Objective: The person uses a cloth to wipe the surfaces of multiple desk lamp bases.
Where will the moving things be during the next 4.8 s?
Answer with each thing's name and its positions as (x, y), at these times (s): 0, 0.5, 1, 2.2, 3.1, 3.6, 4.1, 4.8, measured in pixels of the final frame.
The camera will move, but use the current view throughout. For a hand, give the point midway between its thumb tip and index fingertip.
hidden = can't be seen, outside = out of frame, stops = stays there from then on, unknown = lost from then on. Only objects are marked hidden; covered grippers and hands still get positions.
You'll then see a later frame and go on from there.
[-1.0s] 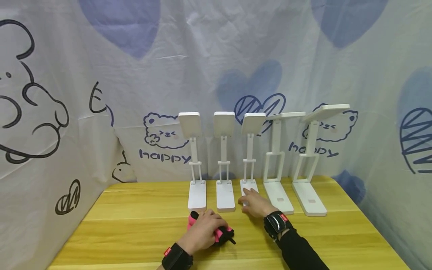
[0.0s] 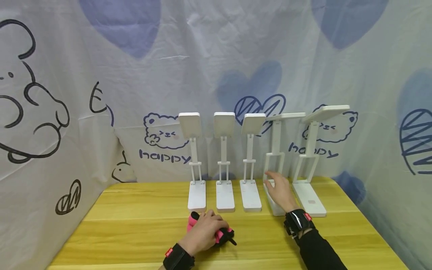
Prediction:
pink and black cloth: (215, 233) (215, 233) (215, 233) (216, 233) (215, 234) (216, 234) (216, 233) (229, 226)
large white folding desk lamp: (275, 154) (275, 154) (275, 154) (281, 161) (282, 171) (280, 177) (279, 180) (278, 181)
left hand: (224, 228) (224, 227) (224, 227) (225, 227) (225, 228) (226, 228) (225, 228) (233, 216)
right hand: (261, 174) (272, 162) (274, 155) (282, 159) (283, 170) (281, 175) (278, 179) (277, 185)

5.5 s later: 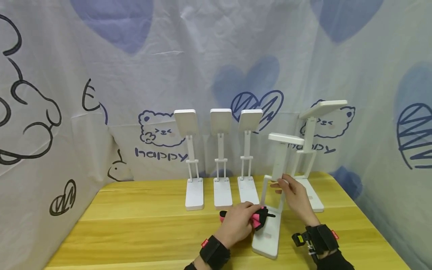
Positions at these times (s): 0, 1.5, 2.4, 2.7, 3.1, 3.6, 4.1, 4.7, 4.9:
pink and black cloth: (250, 218) (264, 225) (253, 241) (246, 236) (244, 230) (248, 224) (252, 220) (257, 220) (261, 220)
left hand: (253, 208) (273, 223) (257, 241) (250, 237) (251, 228) (256, 220) (260, 212) (265, 215) (270, 217)

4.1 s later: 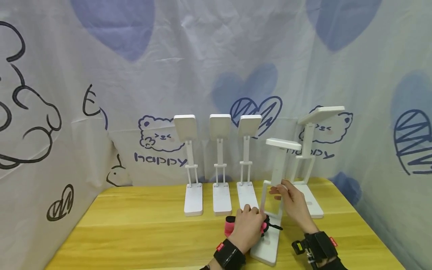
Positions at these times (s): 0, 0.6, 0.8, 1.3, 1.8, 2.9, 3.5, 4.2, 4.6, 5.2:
pink and black cloth: (251, 226) (256, 226) (260, 226) (263, 230) (262, 242) (242, 233) (246, 228) (251, 225) (255, 226) (263, 229)
left hand: (259, 218) (265, 220) (270, 222) (274, 231) (268, 244) (251, 232) (255, 220) (260, 216) (266, 219) (274, 228)

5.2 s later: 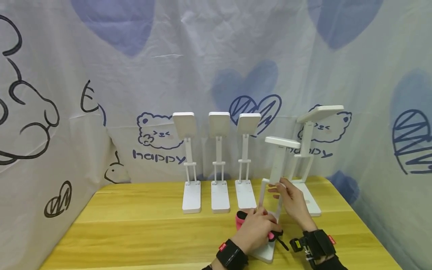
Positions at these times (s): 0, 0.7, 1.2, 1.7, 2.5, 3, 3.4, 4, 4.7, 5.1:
pink and black cloth: (261, 227) (259, 237) (254, 242) (240, 234) (238, 226) (244, 225) (249, 223) (260, 224) (259, 234) (255, 239)
left hand: (272, 226) (267, 238) (260, 244) (247, 237) (249, 222) (255, 221) (260, 216) (272, 220) (268, 236) (262, 241)

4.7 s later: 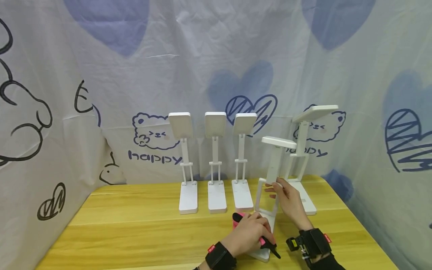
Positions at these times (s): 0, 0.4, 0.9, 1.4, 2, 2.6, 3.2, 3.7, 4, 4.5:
pink and black cloth: (256, 233) (252, 238) (239, 239) (232, 238) (228, 235) (220, 233) stops
large white folding desk lamp: (271, 181) (271, 181) (270, 180) (270, 181) (271, 181) (271, 180) (271, 181) (273, 179) (274, 176) (272, 166)
left hand: (264, 236) (258, 240) (245, 240) (239, 238) (235, 234) (228, 231) stops
right hand: (267, 179) (268, 179) (267, 179) (267, 179) (268, 180) (268, 180) (271, 185) (271, 189) (273, 185) (271, 174)

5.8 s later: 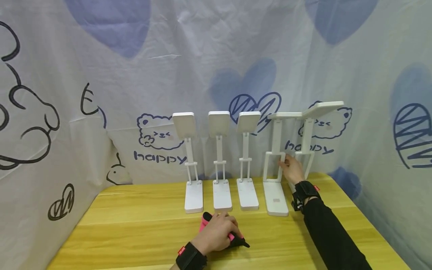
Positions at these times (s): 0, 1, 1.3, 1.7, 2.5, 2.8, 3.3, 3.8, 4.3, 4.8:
large white folding desk lamp: (305, 152) (305, 152) (305, 152) (305, 152) (306, 153) (308, 155) (312, 160) (315, 168) (315, 173) (315, 176)
right hand: (276, 157) (276, 163) (279, 167) (295, 165) (307, 149) (308, 152) (312, 158) (313, 165) (314, 173) (312, 177)

